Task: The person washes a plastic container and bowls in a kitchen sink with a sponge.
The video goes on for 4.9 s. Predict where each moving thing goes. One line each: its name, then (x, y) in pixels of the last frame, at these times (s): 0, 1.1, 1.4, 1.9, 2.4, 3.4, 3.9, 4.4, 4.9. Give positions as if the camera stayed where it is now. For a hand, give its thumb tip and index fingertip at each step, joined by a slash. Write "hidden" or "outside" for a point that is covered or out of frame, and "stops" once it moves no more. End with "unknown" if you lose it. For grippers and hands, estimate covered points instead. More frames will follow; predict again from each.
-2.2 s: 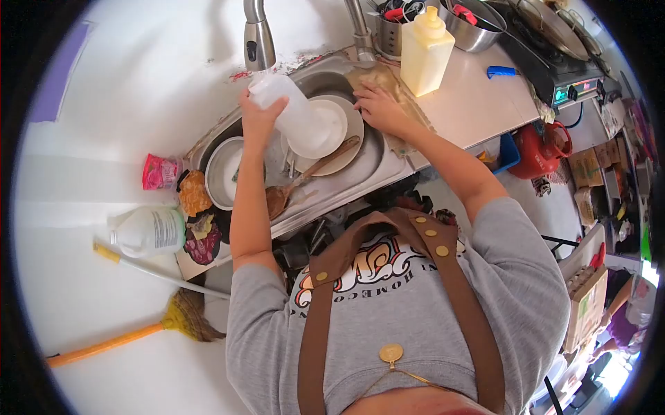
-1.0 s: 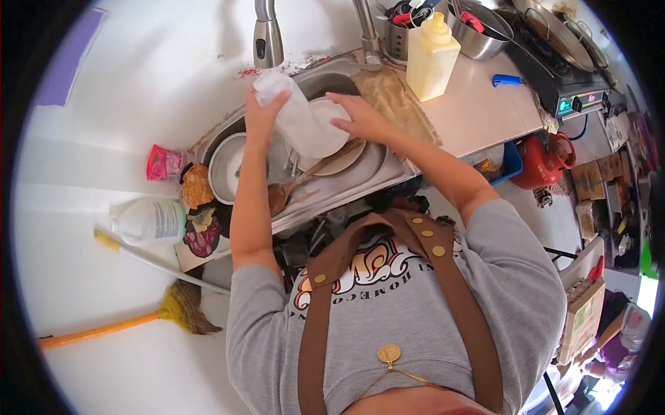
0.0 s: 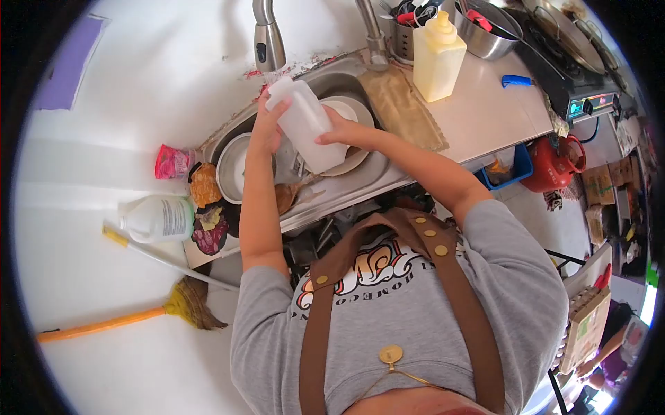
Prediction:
translucent white plastic squeeze bottle: (308, 124) (299, 122) (290, 124) (283, 126) (291, 144) (288, 114) (287, 98) (287, 107) (306, 118)
left hand: (285, 95)/(276, 87) (298, 102)/(274, 83) (298, 105)/(270, 83) (281, 105)/(252, 87) (295, 114)/(275, 91) (295, 108)/(312, 105) (285, 115)/(294, 105) (285, 121)/(290, 112) (267, 99)/(284, 81)
right hand: (315, 143)/(317, 107) (365, 128)/(361, 121) (364, 127)/(361, 120) (364, 128)/(362, 120) (364, 127)/(364, 122) (365, 126)/(363, 120) (337, 93)/(337, 85) (254, 92)/(268, 78) (278, 107)/(275, 96)

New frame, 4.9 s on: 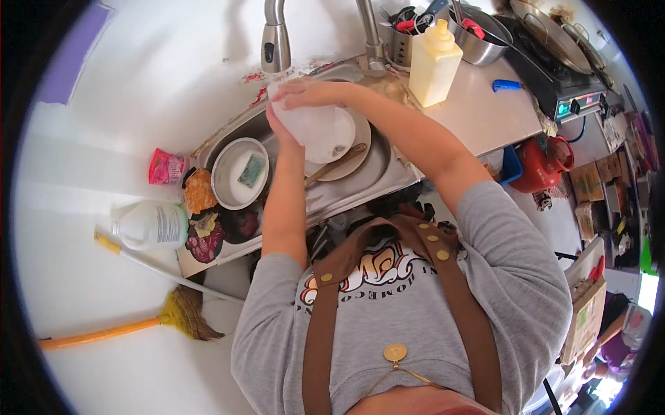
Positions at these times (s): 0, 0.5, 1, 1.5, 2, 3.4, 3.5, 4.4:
translucent white plastic squeeze bottle: (306, 121) (319, 119) (303, 121) (305, 129) (302, 125) (297, 114) (300, 115) (292, 117)
left hand: (267, 102)/(284, 84) (292, 90)/(310, 84) (278, 94)/(289, 88) (271, 103)/(297, 99) (291, 99)/(274, 93) (299, 104)/(266, 92) (297, 99)/(268, 92) (295, 99)/(269, 85)
right hand: (282, 108)/(277, 98) (291, 99)/(291, 71) (285, 72)/(291, 78) (278, 84)/(281, 87) (276, 86)/(282, 85) (363, 121)/(359, 119) (360, 121)/(356, 116) (346, 125)/(341, 113)

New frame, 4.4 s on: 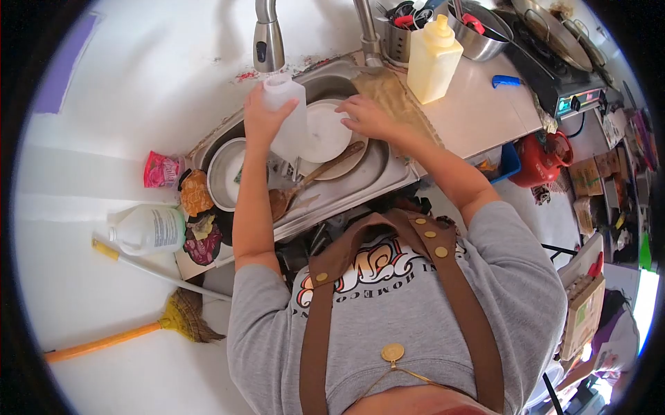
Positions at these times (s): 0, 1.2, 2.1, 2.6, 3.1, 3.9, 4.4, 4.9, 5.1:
translucent white plastic squeeze bottle: (287, 116) (291, 118) (306, 121) (292, 109) (300, 116) (291, 115) (289, 105) (284, 113) (307, 124)
left hand: (290, 98)/(262, 84) (296, 100)/(267, 83) (293, 94)/(285, 84) (297, 92)/(271, 80) (287, 93)/(264, 82) (291, 96)/(261, 80) (271, 121)/(285, 112) (278, 104)/(289, 95) (279, 102)/(293, 90)
right hand: (343, 123)/(338, 111) (334, 121)/(330, 102) (314, 136)/(315, 103) (342, 108)/(338, 93) (358, 110)/(354, 104) (365, 113)/(359, 108) (286, 83)/(297, 64) (261, 99)/(260, 102) (283, 113)/(274, 113)

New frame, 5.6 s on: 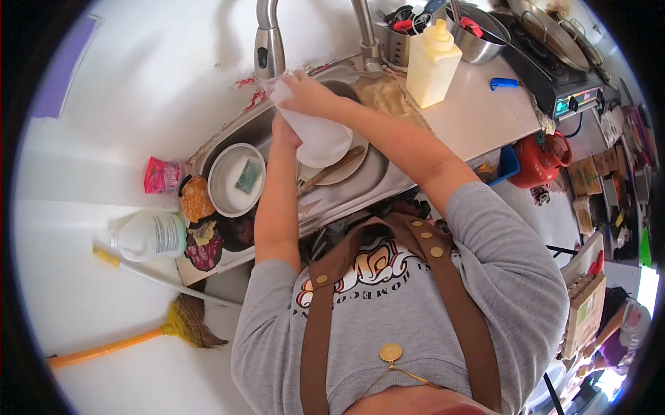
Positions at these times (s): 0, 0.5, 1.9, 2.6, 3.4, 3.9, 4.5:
translucent white plastic squeeze bottle: (313, 123) (299, 134) (291, 131) (283, 121) (287, 120) (302, 113) (299, 113)
left hand: (277, 94)/(294, 85) (262, 107)/(284, 96) (296, 122)/(262, 98) (291, 119)/(260, 91) (290, 112)/(259, 93) (287, 98)/(263, 86) (295, 103)/(260, 91)
right hand: (279, 106)/(285, 75) (266, 93)/(275, 87) (271, 106)/(283, 105) (349, 108)/(346, 109) (361, 120)/(355, 116) (313, 141)/(319, 95) (347, 124)/(345, 97)

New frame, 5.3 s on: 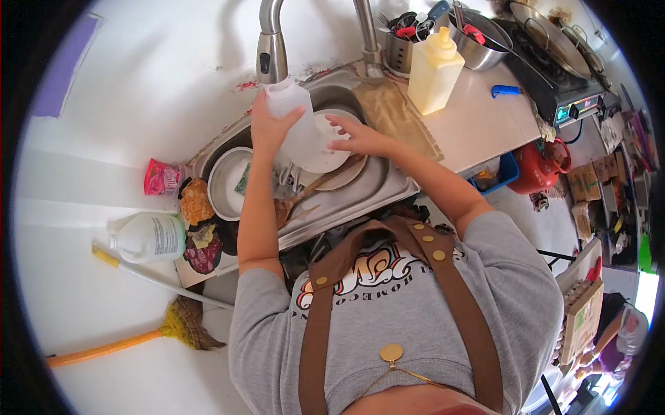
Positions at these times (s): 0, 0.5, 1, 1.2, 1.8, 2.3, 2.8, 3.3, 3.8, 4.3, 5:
translucent white plastic squeeze bottle: (293, 121) (299, 120) (290, 118) (285, 118) (305, 133) (306, 127) (304, 137) (294, 138) (291, 137) (287, 139) (287, 126)
left hand: (296, 107)/(269, 92) (287, 100)/(266, 90) (260, 128)/(276, 119) (272, 134)/(282, 123) (290, 107)/(308, 94) (266, 111)/(285, 93) (275, 112)/(299, 104) (274, 123)/(285, 117) (297, 122)/(276, 103) (284, 129)/(270, 104) (294, 128)/(265, 95)
right hand: (329, 146)/(326, 117) (345, 125)/(343, 111) (320, 109)/(320, 96) (281, 97)/(287, 84) (285, 126)/(278, 127) (275, 113)/(281, 84) (264, 101)/(281, 97) (268, 102)/(275, 100) (269, 98)/(272, 97) (279, 103)/(266, 104) (365, 127)/(357, 125)

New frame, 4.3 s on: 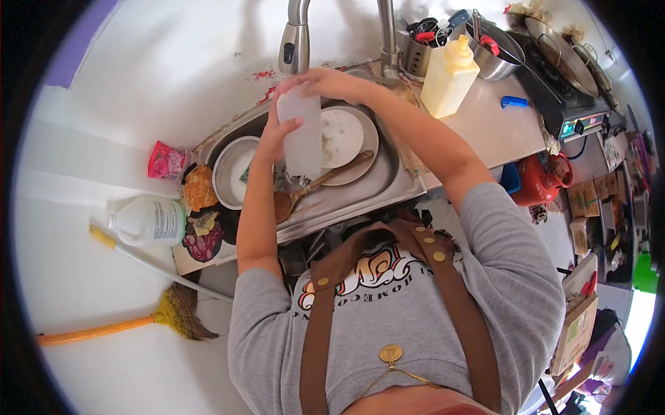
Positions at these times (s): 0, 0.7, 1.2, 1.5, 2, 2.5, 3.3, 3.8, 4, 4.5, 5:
translucent white plastic squeeze bottle: (301, 130) (302, 117) (302, 114) (312, 102) (311, 121) (321, 108) (308, 112) (322, 111) (322, 107) (307, 115) (314, 115)
left hand: (299, 119)/(286, 94) (310, 119)/(282, 85) (306, 109)/(271, 86) (318, 97)/(280, 88) (313, 101)/(288, 81) (311, 82)/(284, 82) (309, 95)/(280, 79) (302, 86)/(274, 83) (295, 85)/(284, 78) (312, 98)/(280, 79) (301, 91)/(274, 85)
right hand: (297, 93)/(284, 93) (377, 126)/(370, 123) (373, 130)/(369, 122) (322, 134)/(335, 85) (342, 132)/(347, 100) (334, 143)/(345, 95) (368, 130)/(362, 117) (348, 148)/(354, 101) (347, 144)/(347, 106) (369, 130)/(363, 111) (368, 135)/(367, 113)

